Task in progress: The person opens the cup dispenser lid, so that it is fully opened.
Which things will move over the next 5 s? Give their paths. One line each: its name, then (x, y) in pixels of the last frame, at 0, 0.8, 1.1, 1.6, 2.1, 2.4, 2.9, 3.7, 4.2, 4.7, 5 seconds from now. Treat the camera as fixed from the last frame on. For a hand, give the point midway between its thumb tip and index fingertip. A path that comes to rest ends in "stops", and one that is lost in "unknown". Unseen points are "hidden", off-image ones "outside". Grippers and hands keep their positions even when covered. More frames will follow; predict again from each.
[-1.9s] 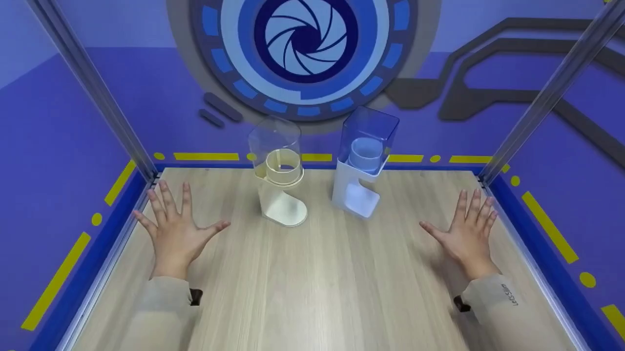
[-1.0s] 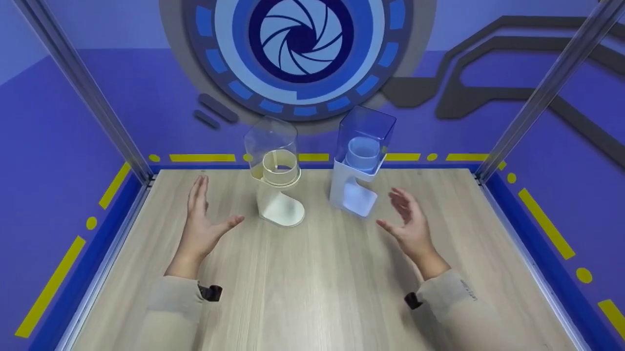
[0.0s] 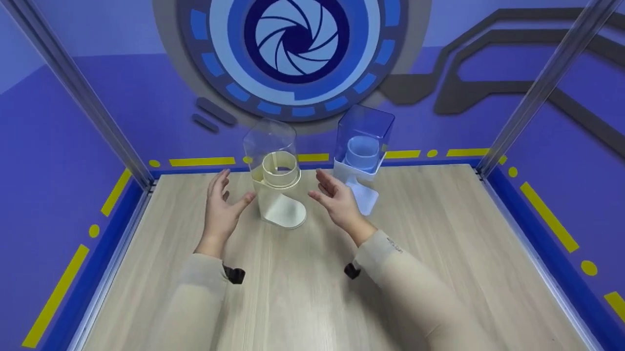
cream cup dispenser base: (279, 189) (279, 189) (280, 190) (284, 193) (289, 198) (290, 199) (291, 202) (285, 208) (291, 212) (302, 219) (306, 224)
clear dispenser lid: (271, 152) (271, 152) (272, 152) (278, 157) (283, 162) (285, 163) (287, 165) (281, 169) (288, 172) (301, 182) (307, 188)
left hand: (246, 184) (264, 181) (265, 183) (269, 186) (271, 190) (275, 193) (286, 197) (287, 196) (292, 200) (300, 212) (304, 217)
right hand: (318, 185) (298, 176) (298, 179) (304, 184) (307, 190) (308, 194) (307, 200) (307, 213) (323, 195) (333, 184) (337, 180)

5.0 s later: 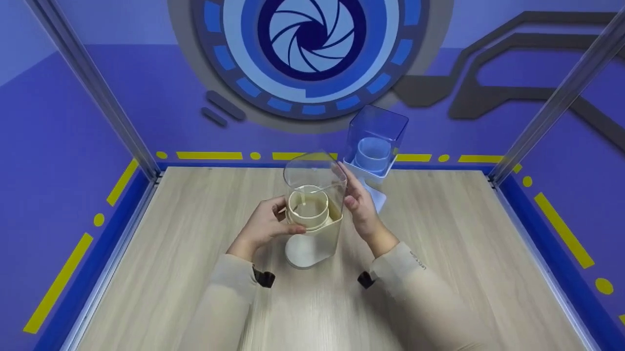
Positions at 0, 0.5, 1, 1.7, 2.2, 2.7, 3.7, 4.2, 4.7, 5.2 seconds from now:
cream cup dispenser base: (312, 225) (314, 226) (313, 228) (313, 228) (313, 227) (310, 225) (311, 220) (309, 219) (305, 217) (299, 221)
clear dispenser lid: (314, 188) (317, 189) (315, 191) (315, 191) (315, 191) (314, 190) (313, 185) (311, 184) (305, 183) (297, 190)
left hand: (310, 217) (310, 218) (318, 219) (318, 219) (317, 219) (307, 216) (295, 219) (302, 221) (305, 219) (296, 219)
right hand: (346, 182) (333, 184) (329, 193) (325, 195) (326, 196) (339, 191) (339, 203) (334, 214) (331, 220) (326, 234)

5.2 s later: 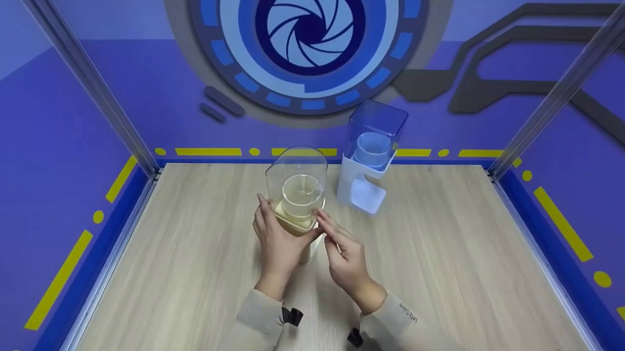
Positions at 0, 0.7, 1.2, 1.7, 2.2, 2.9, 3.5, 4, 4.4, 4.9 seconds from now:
cream cup dispenser base: (299, 216) (297, 220) (302, 230) stops
clear dispenser lid: (297, 186) (295, 190) (299, 200) (297, 198) (294, 199) (294, 197) (291, 195) (308, 172) (329, 147) (315, 155)
left hand: (295, 215) (294, 221) (297, 227) stops
right hand: (326, 229) (337, 214) (332, 198) (308, 184) (308, 185) (309, 184) (306, 183) (325, 161) (341, 135) (329, 151)

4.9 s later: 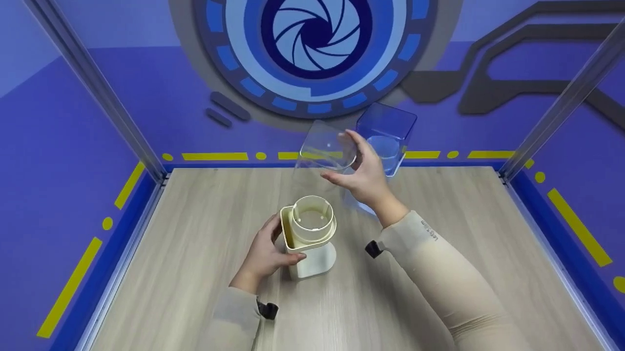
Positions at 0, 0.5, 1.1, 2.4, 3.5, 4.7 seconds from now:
cream cup dispenser base: (309, 237) (308, 238) (300, 229) (271, 221) stops
clear dispenser lid: (323, 162) (315, 179) (309, 182) (308, 189) stops
left hand: (304, 235) (301, 234) (289, 224) (258, 218) (331, 228) (357, 157)
right hand: (337, 156) (326, 177) (323, 184) (317, 187) (372, 185) (403, 144)

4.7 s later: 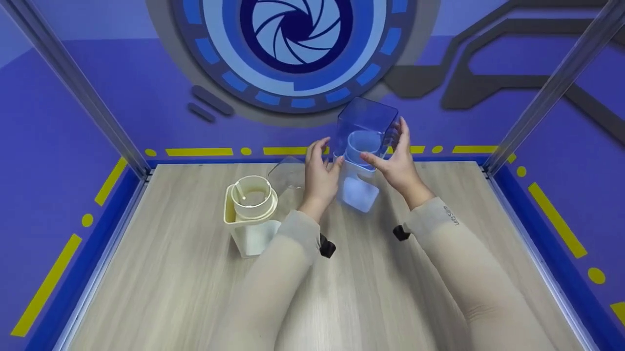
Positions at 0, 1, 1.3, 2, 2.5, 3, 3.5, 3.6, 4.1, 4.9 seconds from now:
light blue cup dispenser base: (358, 173) (359, 176) (360, 181) (356, 197) (354, 209) (355, 222) (356, 229) stops
translucent blue dispenser lid: (365, 134) (364, 137) (365, 142) (363, 160) (362, 174) (362, 192) (364, 198) stops
left hand: (340, 151) (342, 152) (341, 159) (340, 181) (338, 195) (346, 214) (351, 224) stops
right hand: (385, 138) (381, 148) (381, 155) (379, 171) (379, 183) (376, 202) (379, 210) (380, 212) (391, 191) (386, 187)

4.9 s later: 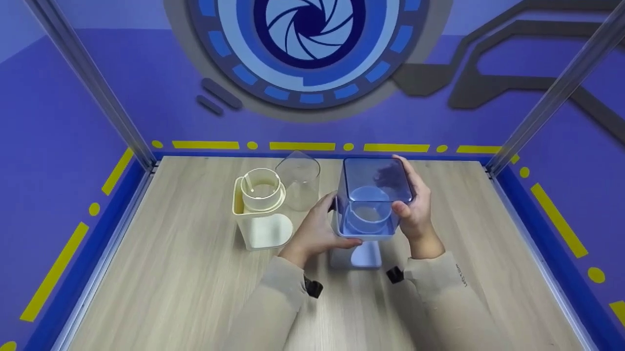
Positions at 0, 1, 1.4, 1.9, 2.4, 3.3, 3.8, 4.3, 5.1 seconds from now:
translucent blue dispenser lid: (374, 195) (374, 193) (382, 186) (406, 164) (424, 148) (424, 161) (416, 173) (408, 181) (404, 185)
right hand: (395, 182) (396, 178) (406, 173) (437, 159) (444, 154) (437, 167) (430, 176) (426, 184) (420, 188)

